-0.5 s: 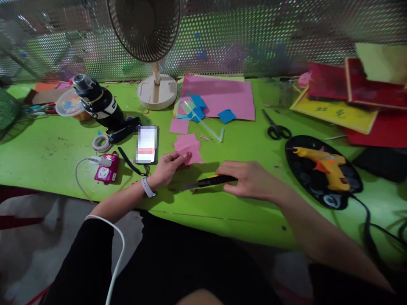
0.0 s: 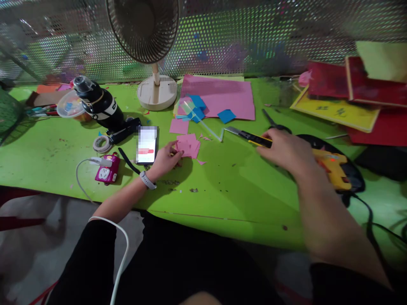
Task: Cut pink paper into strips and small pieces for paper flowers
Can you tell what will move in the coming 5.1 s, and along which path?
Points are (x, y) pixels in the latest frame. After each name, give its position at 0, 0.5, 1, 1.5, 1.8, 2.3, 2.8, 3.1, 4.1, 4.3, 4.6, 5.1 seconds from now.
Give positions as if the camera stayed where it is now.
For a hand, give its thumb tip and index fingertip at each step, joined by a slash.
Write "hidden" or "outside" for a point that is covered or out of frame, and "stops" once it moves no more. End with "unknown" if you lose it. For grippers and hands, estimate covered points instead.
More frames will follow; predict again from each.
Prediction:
yellow and black utility knife: (259, 141) (249, 141) stops
small pink paper square: (179, 126) (179, 126) (179, 126) (179, 126) (179, 126) (179, 126) (179, 126) (177, 124) (192, 162) stops
blue paper square: (198, 102) (198, 102) (198, 102) (196, 103) (205, 94) (207, 90) stops
left hand: (185, 153)/(181, 144) (184, 158)/(184, 156) (176, 156)/(183, 152) (179, 156)/(184, 153) (181, 157)/(184, 153) (182, 160)/(186, 157) (194, 172)/(197, 157) (195, 176)/(198, 163) (190, 157)/(192, 157) (192, 160)/(193, 161) (194, 167)/(199, 160) (196, 167)/(199, 162)
right hand: (256, 145)/(261, 142) (229, 147)/(227, 144) (187, 145)/(186, 143) (201, 112)/(205, 104) (223, 93)/(221, 96) (212, 100)/(211, 101) (183, 134)/(184, 127) (185, 128)/(183, 129) (200, 169)/(193, 168) (199, 164)/(197, 165) (199, 159)/(200, 162) (198, 160)/(200, 162)

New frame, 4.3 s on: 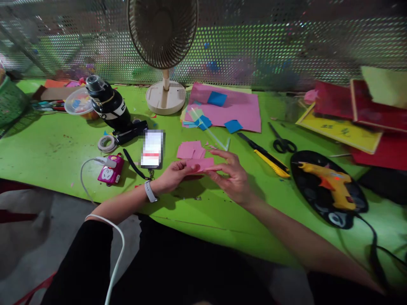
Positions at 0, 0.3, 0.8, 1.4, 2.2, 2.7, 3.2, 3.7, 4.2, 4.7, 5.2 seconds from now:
small pink paper square: (200, 165) (200, 169) (199, 167) (199, 168) (204, 168) (207, 169) (204, 168) (199, 173) stops
left hand: (199, 167)/(199, 168) (202, 174)/(205, 168) (203, 174)/(205, 170) (202, 173)/(202, 170) (204, 175)/(202, 176) (202, 173)/(196, 177) (199, 162)/(196, 167) (202, 173)/(197, 176) (205, 181)/(209, 178) stops
right hand: (206, 172)/(204, 173) (207, 167)/(206, 169) (205, 168)/(207, 169) (208, 164)/(214, 163) (203, 174)/(204, 177) (208, 179)/(211, 182) (202, 176)/(201, 181) (204, 183)/(201, 181) (204, 174)/(203, 173) (203, 174)/(203, 173) (203, 173)/(206, 169)

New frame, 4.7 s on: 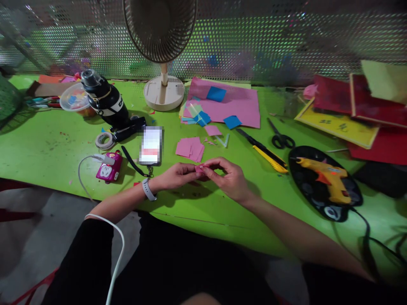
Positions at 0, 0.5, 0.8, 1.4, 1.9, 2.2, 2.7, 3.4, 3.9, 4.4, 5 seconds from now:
stack of small pink paper squares: (189, 149) (189, 149) (189, 149) (189, 149) (189, 149) (186, 145) (181, 130) (184, 131) stops
small pink paper square: (200, 171) (200, 171) (202, 173) (202, 172) (197, 163) (193, 157) (196, 162) (195, 159) (192, 157) (192, 157) (194, 161)
left hand: (206, 177)/(209, 178) (204, 175)/(209, 176) (206, 180)/(207, 182) (205, 180)/(203, 183) (200, 169)/(195, 173) (196, 162)/(192, 166) (199, 168)/(194, 172) (198, 162)/(195, 166) (196, 158)/(194, 161) (195, 158)/(192, 163) (198, 160)/(193, 166)
right hand: (202, 170)/(202, 169) (202, 169)/(205, 165) (202, 168)/(207, 174) (200, 172)/(195, 163) (199, 167)/(192, 158) (191, 161)/(185, 153) (185, 138)/(181, 131) (220, 131)/(215, 128) (219, 130)/(216, 132) (217, 128)/(214, 125) (205, 162)/(192, 157)

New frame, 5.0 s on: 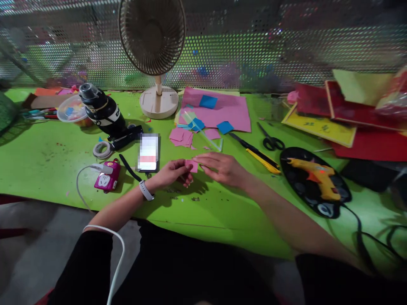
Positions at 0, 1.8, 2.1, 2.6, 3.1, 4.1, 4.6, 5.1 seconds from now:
black scissors: (270, 139) (222, 160) (208, 175) (207, 179) stops
small pink paper square: (191, 166) (188, 160) (187, 159) (190, 162) (190, 162) (191, 164) (192, 168) (192, 170)
right hand: (203, 167)/(190, 163) (218, 169)/(218, 171) (207, 185)/(207, 183) (204, 189)/(206, 187) (203, 187)/(207, 186) (206, 186)/(209, 189) (206, 188)/(210, 190) (206, 190)/(210, 190)

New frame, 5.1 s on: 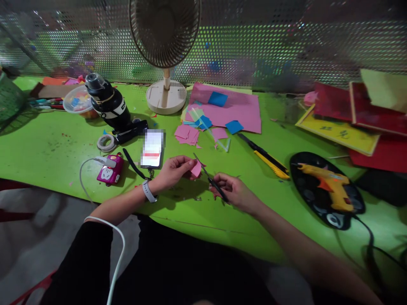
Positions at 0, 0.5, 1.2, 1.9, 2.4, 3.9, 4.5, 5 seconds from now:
black scissors: (211, 180) (213, 179) (213, 179) (275, 136) hidden (264, 132) stops
small pink paper square: (196, 169) (196, 167) (196, 166) (194, 165) (193, 170) (183, 158) (180, 155) (180, 155)
small pink paper square: (219, 133) (219, 133) (219, 133) (219, 133) (219, 133) (218, 132) (193, 167) (193, 165)
left hand: (198, 161)/(197, 167) (199, 162)/(195, 166) (198, 161)/(194, 166) (191, 153)/(194, 161) (194, 166)/(197, 158) (183, 156)/(181, 152) (194, 157)/(201, 165) (195, 162)/(197, 162)
right hand: (210, 190)/(213, 191) (211, 187)/(214, 189) (215, 187)/(215, 190) (259, 138)/(271, 144) unknown

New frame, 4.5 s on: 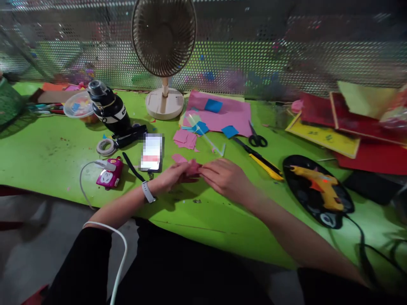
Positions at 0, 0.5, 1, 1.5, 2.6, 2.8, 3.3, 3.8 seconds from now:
small pink paper square: (193, 169) (193, 167) (200, 165) (198, 167) (205, 169) (205, 170) (199, 168) (201, 170)
left hand: (194, 160)/(200, 168) (194, 164)/(196, 165) (194, 163)/(201, 166) (201, 171)/(203, 171) (202, 174)/(197, 177) (202, 173)/(198, 177) (202, 171)/(196, 175) (197, 163)/(196, 168)
right hand: (203, 174)/(196, 173) (203, 176)/(187, 175) (204, 165)/(203, 166) (202, 168)/(202, 168) (199, 173)/(205, 181) (198, 175)/(198, 183) (204, 172)/(209, 180) (203, 172)/(204, 182)

